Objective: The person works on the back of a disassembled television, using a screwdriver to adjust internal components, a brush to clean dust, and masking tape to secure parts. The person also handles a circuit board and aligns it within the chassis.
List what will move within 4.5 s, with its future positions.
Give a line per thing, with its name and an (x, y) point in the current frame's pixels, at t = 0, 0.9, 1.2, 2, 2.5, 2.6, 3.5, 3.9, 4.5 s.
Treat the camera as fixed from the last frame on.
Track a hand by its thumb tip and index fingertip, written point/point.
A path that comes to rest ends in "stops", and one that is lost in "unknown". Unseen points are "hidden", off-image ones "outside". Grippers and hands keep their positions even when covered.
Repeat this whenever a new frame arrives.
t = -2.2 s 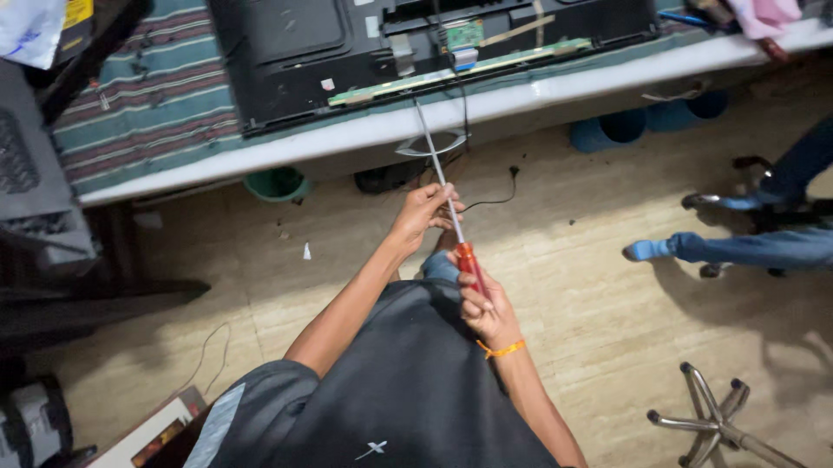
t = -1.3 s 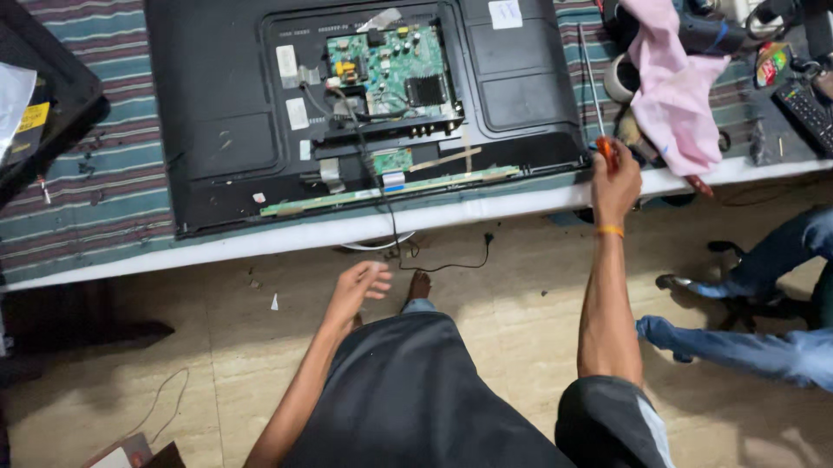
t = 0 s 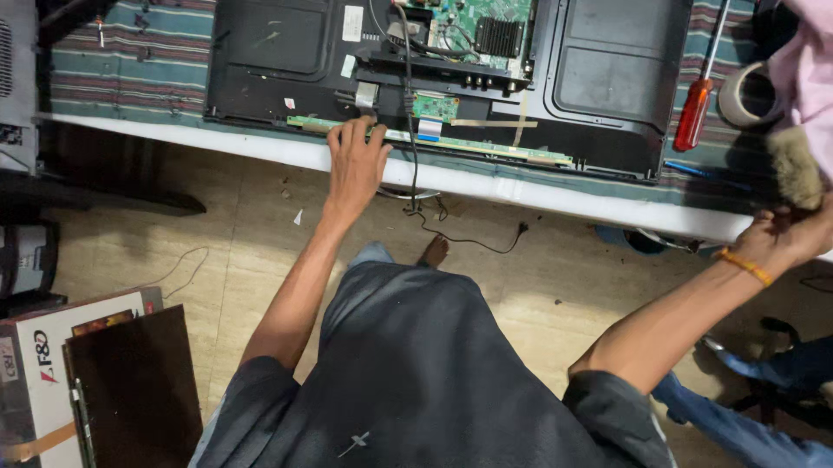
wide paintbrush with red handle: (804, 179) (681, 240) (690, 239) (656, 218) (714, 200) (755, 214) (505, 170) (523, 167) (387, 155)
long narrow green circuit board: (429, 140) (420, 147) (418, 148) (426, 159) (428, 162) (430, 158) (420, 150) stops
black power cord: (415, 169) (415, 169) (415, 169) (394, 160) (393, 166) (393, 165) (372, 158) (386, 169) (380, 77)
left hand: (391, 150)/(384, 127) (398, 160)/(390, 137) (410, 164)/(397, 139) (400, 176)/(393, 152) (394, 177)/(387, 155) (395, 178)/(388, 155) (383, 177)/(382, 162) (411, 197)/(398, 160) (319, 217)/(328, 207)
right hand: outside/(828, 174) (678, 253)/(682, 227) (705, 250)/(709, 216) (660, 206)/(693, 199) (677, 185)/(685, 172) (680, 194)/(695, 182) (471, 174)/(502, 145) (509, 171)/(569, 151) (371, 147)/(419, 135)

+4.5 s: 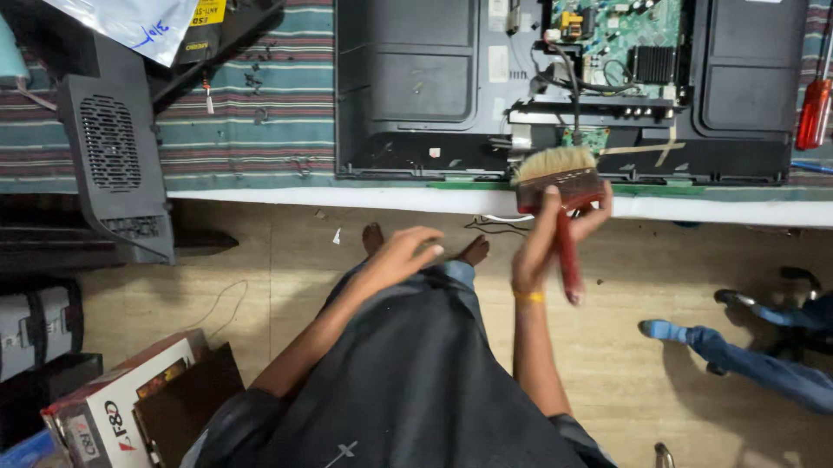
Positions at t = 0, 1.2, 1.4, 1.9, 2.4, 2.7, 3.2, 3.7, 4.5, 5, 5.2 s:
wide paintbrush with red handle: (560, 198) (372, 125) (279, 122) (409, 129) outside outside outside (770, 166) (753, 179) (600, 196) (554, 207)
left hand: (439, 252)/(440, 239) (331, 247)/(333, 238) (333, 240)/(338, 230) (325, 220)/(332, 211) (349, 182)/(355, 174) (380, 161)/(385, 155) (388, 129)/(397, 130) (436, 113)/(441, 114) (441, 193)/(445, 189) (385, 276)/(391, 268) (368, 287)/(378, 280)
right hand: (531, 189)/(574, 170) (363, 140)/(357, 82) (295, 137)/(281, 96) (437, 146)/(408, 124) outside outside outside (719, 206)/(732, 173) (693, 180)/(723, 162) (586, 168)/(593, 165) (522, 192)/(562, 162)

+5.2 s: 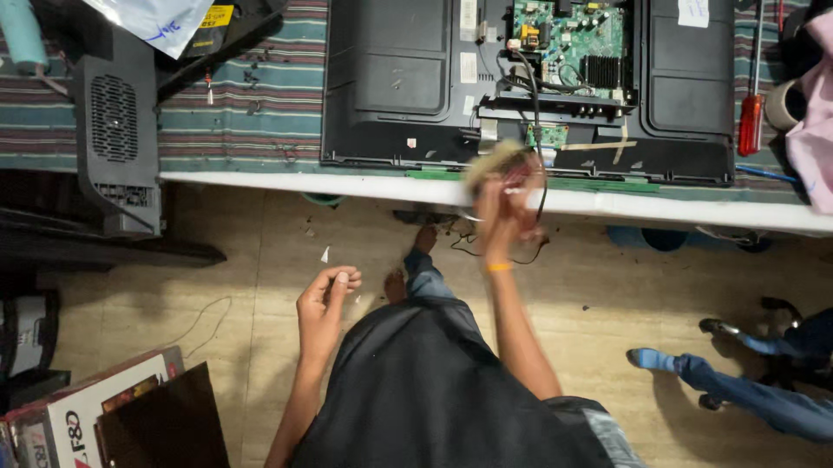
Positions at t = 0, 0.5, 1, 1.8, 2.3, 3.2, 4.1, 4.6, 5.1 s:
wide paintbrush with red handle: (513, 182) (371, 151) (333, 261) (216, 151) stops
left hand: (345, 272)/(355, 267) (302, 295)/(311, 288) (310, 264)/(312, 249) (199, 180)/(198, 189) (350, 314)/(353, 325) (536, 296)/(517, 292) (37, 160)/(43, 158) (3, 21)/outside outside
right hand: (489, 179)/(525, 154) (344, 176)/(367, 124) (328, 260)/(327, 227) (418, 280)/(417, 270) (441, 303)/(444, 287) (568, 343)/(570, 333) (459, 276)/(463, 268) (380, 264)/(386, 261) (380, 231)/(388, 228)

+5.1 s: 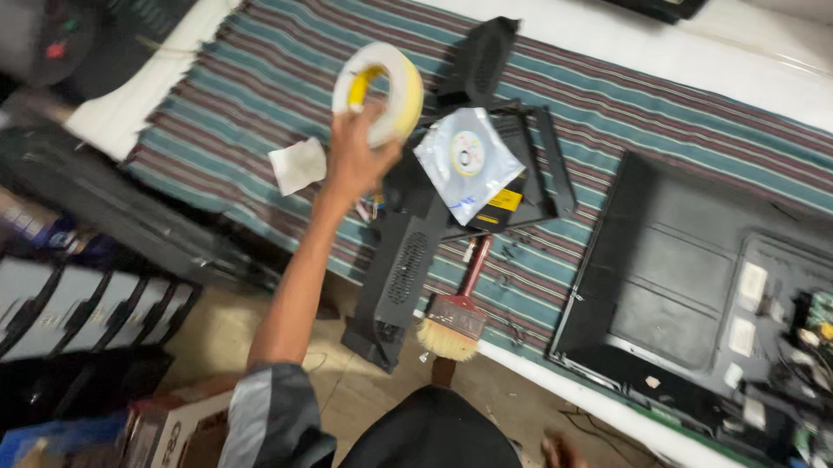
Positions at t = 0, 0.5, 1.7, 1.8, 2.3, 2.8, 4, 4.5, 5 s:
roll of yellow-backed white tape: (377, 94) (541, 274) (546, 364) (575, 394) outside outside outside outside outside
left hand: (398, 144)/(385, 107) (528, 335)/(552, 303) (523, 392)/(531, 365) (544, 443)/(559, 408) outside outside outside outside outside
right hand: (539, 415)/(543, 411) (554, 321)/(573, 309) (591, 402)/(586, 376) (609, 433)/(597, 403) outside outside outside outside outside

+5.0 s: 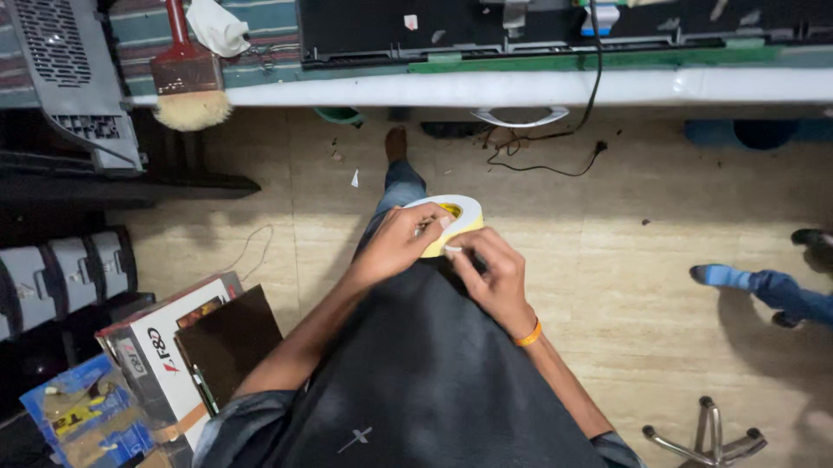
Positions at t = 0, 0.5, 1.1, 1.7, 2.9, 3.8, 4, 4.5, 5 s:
roll of yellow-backed white tape: (442, 225) (421, 192) (412, 167) (408, 159) (413, 176) (450, 225) (456, 222) (441, 192) (449, 198)
small piece of yellow tape: hidden (456, 177) (440, 49) (442, 48) (441, 39) stops
small piece of yellow tape: hidden hidden hidden hidden hidden hidden hidden (514, 144) (534, 53)
left hand: (443, 229)/(449, 220) (422, 198)/(428, 186) (413, 176)/(414, 155) (408, 167)/(413, 148) (437, 214)/(436, 154) (469, 258)/(469, 224) (470, 246)/(468, 225) (444, 193)/(450, 198) (450, 199)/(454, 202)
right hand: (454, 251)/(456, 244) (466, 177)/(471, 172) (450, 63)/(455, 55) (449, 63)/(459, 62) (444, 207)/(449, 197) (474, 255)/(478, 247) (477, 244)/(479, 239) (510, 158)/(520, 154) (529, 61)/(534, 57)

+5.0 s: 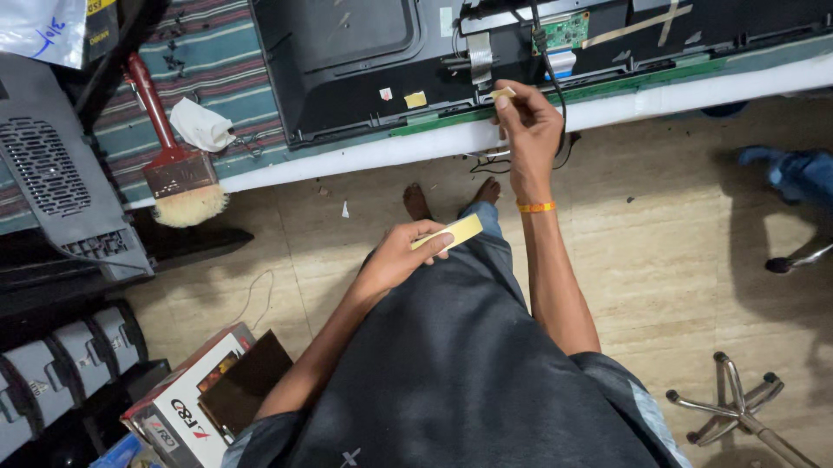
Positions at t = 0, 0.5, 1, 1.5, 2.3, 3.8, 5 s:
roll of yellow-backed white tape: (448, 235) (451, 231) (453, 226) (445, 213) (493, 210) (528, 200) (519, 188)
small piece of yellow tape: (502, 94) (481, 90) (482, 85) stops
small piece of yellow tape: hidden hidden hidden hidden hidden (600, 73) (613, 60)
left hand: (449, 238)/(453, 236) (454, 230)/(458, 230) (453, 228)/(457, 223) (470, 248)/(464, 197) (518, 244)/(515, 213) (528, 192)/(533, 196) (546, 221)/(536, 174)
right hand: (498, 98)/(502, 93) (491, 88)/(495, 85) (494, 81)/(516, 94) (478, 236)/(485, 221) (525, 242)/(529, 237) (608, 74)/(610, 76) (552, 210)/(558, 201)

